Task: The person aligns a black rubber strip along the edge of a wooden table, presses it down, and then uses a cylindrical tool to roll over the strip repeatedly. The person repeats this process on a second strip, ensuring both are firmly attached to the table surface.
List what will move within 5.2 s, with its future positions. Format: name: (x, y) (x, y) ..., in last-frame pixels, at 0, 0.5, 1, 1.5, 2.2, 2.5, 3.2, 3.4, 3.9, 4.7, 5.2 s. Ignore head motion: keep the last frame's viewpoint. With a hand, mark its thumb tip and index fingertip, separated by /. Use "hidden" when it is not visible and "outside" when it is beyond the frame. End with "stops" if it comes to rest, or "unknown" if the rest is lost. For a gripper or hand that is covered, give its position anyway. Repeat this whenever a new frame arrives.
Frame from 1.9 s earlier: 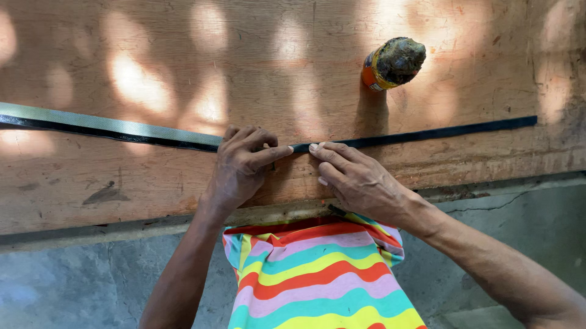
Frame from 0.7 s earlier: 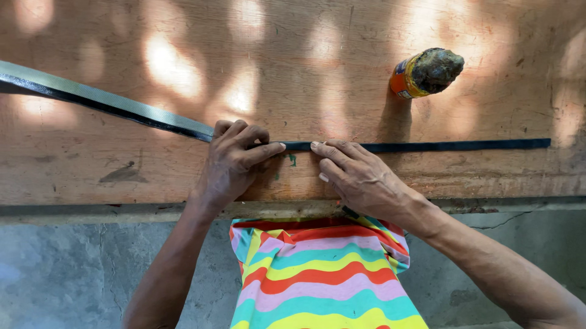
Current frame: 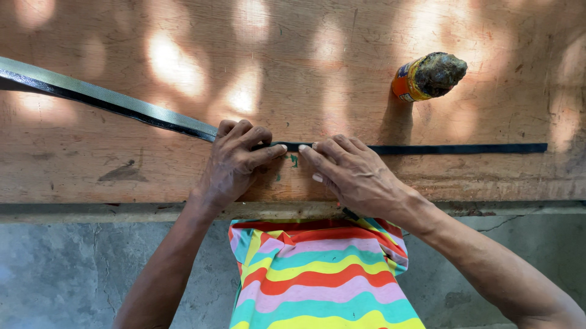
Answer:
long black strip with grey backing: (292, 147) (276, 143) (266, 145) (251, 145) (263, 144) (360, 155) (357, 152) (353, 151) (341, 149) (335, 151) (316, 149)
left hand: (275, 161)/(284, 150) (252, 156)/(261, 145) (249, 157)/(254, 148) (225, 156)/(233, 147) (238, 150)/(251, 141) (328, 165)/(345, 155) (323, 161)/(348, 154) (326, 159)/(347, 153) (308, 160)/(329, 151) (307, 157)/(326, 152) (290, 160)/(303, 150)
right hand: (321, 180)/(308, 150) (312, 177)/(305, 162) (299, 177)/(285, 151) (294, 179)/(279, 163) (305, 162)/(276, 142) (396, 173)/(381, 154) (388, 174)/(373, 149) (383, 180)/(363, 153) (382, 182)/(362, 161) (371, 184)/(345, 154) (355, 185)/(341, 169)

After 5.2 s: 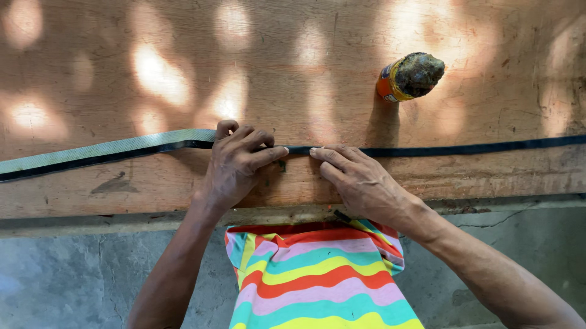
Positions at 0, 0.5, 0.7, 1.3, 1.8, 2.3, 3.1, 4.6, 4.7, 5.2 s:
long black strip with grey backing: (299, 150) (295, 150) (289, 150) (270, 147) (264, 149) (240, 145) (231, 145) (244, 148) (259, 148) (315, 152)
left hand: (274, 162)/(286, 151) (266, 161)/(281, 151) (264, 158)/(280, 151) (239, 155)/(251, 149) (239, 155)/(249, 150) (214, 157)/(220, 146) (209, 155)/(216, 148) (178, 149)/(193, 146) (183, 151)/(191, 148) (293, 158)/(308, 150)
right hand: (339, 184)/(325, 168) (335, 183)/(321, 168) (328, 182)/(303, 153) (315, 185)/(299, 164) (305, 180)/(281, 153) (281, 175)/(269, 159) (269, 174)/(243, 147) (290, 161)/(266, 141) (330, 164)/(314, 144) (508, 173)/(506, 177)

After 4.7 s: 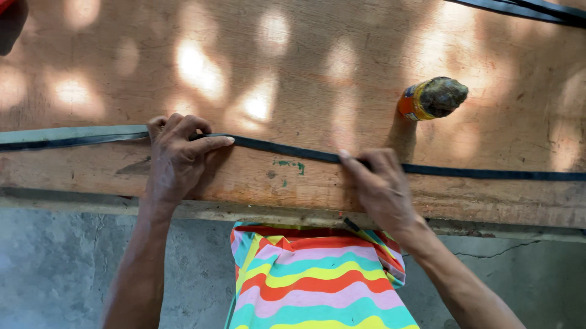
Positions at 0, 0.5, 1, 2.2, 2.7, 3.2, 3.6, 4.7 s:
long black strip with grey backing: (291, 151) (340, 161) (391, 168) (373, 160) (365, 158) (363, 159) (358, 159) (329, 153)
left hand: (219, 146)/(228, 144) (322, 164)/(338, 158) (365, 173)/(386, 167) (348, 168)/(366, 164) (336, 163)/(352, 158) (327, 161)/(349, 159) (326, 159)/(347, 158) (305, 162)/(320, 154)
right hand: (357, 173)/(344, 153) (523, 201)/(521, 204) (405, 185)/(400, 171) (390, 195)/(380, 163) (394, 195)/(384, 171) (397, 195)/(382, 169) (381, 187)/(370, 159) (364, 189)/(341, 155)

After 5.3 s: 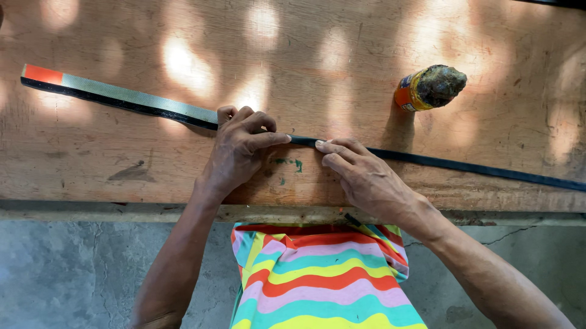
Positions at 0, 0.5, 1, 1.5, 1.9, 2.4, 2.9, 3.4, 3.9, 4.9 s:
long black strip with grey backing: (304, 141) (299, 142) (280, 136) (274, 137) (274, 138) (273, 137) (252, 136) (244, 139) (317, 153) (296, 152)
left hand: (280, 148)/(289, 141) (264, 151)/(283, 142) (264, 149)/(274, 137) (244, 147)/(253, 135) (244, 146)/(254, 138) (240, 144)/(253, 138) (217, 142)/(227, 136) (219, 144)/(225, 138) (206, 145)/(208, 134) (203, 146)/(207, 139)
right hand: (343, 177)/(324, 161) (338, 174)/(317, 158) (314, 173)/(292, 151) (313, 171)/(292, 156) (313, 171)/(291, 156) (297, 165)/(270, 138) (287, 168)/(270, 154) (287, 166)/(254, 139) (267, 169)/(252, 151) (236, 165)/(219, 139)

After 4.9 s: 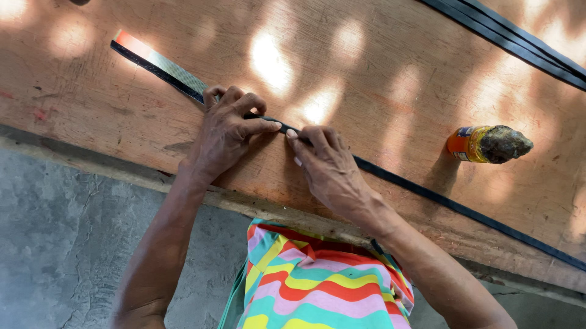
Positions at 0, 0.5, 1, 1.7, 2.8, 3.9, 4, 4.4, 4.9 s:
long black strip with grey backing: (361, 163) (358, 161) (346, 157) (445, 193) (514, 212) (502, 210) stops
left hand: (270, 133)/(277, 128) (262, 127)/(266, 122) (261, 128)/(262, 124) (378, 176)/(390, 167) (404, 183)/(431, 188) (399, 182)/(425, 183) (396, 177)/(420, 181) (389, 177)/(414, 181) (394, 179)/(412, 180)
right hand: (299, 161)/(291, 131) (296, 158)/(293, 141) (292, 147)/(271, 115) (563, 245)/(557, 239) (467, 210)/(476, 194) (436, 222)/(435, 201) (441, 222)/(438, 204) (444, 221)/(439, 203) (433, 214)/(430, 185)

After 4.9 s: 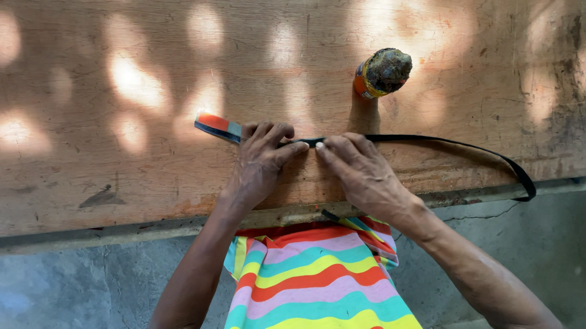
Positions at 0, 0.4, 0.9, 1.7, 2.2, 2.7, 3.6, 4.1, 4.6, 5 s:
long black strip with grey backing: (397, 137) (392, 137) (387, 138) (381, 137) (383, 138) (382, 135) (382, 138) stops
left hand: (289, 153)/(304, 147) (275, 154)/(286, 145) (273, 160)/(285, 148) (249, 155)/(237, 127) (260, 151)/(260, 128) (116, 117)/(121, 105) (248, 157)/(243, 150) (154, 123)/(149, 109) (257, 153)/(269, 143) (251, 161)/(270, 150)
right hand: (342, 171)/(322, 145) (340, 172)/(322, 156) (340, 173)/(319, 157) (333, 172)/(297, 142) (337, 174)/(300, 144) (334, 173)/(301, 144) (329, 170)/(298, 144) (330, 169)/(300, 144) (322, 173)/(299, 148) (323, 172)/(302, 148)

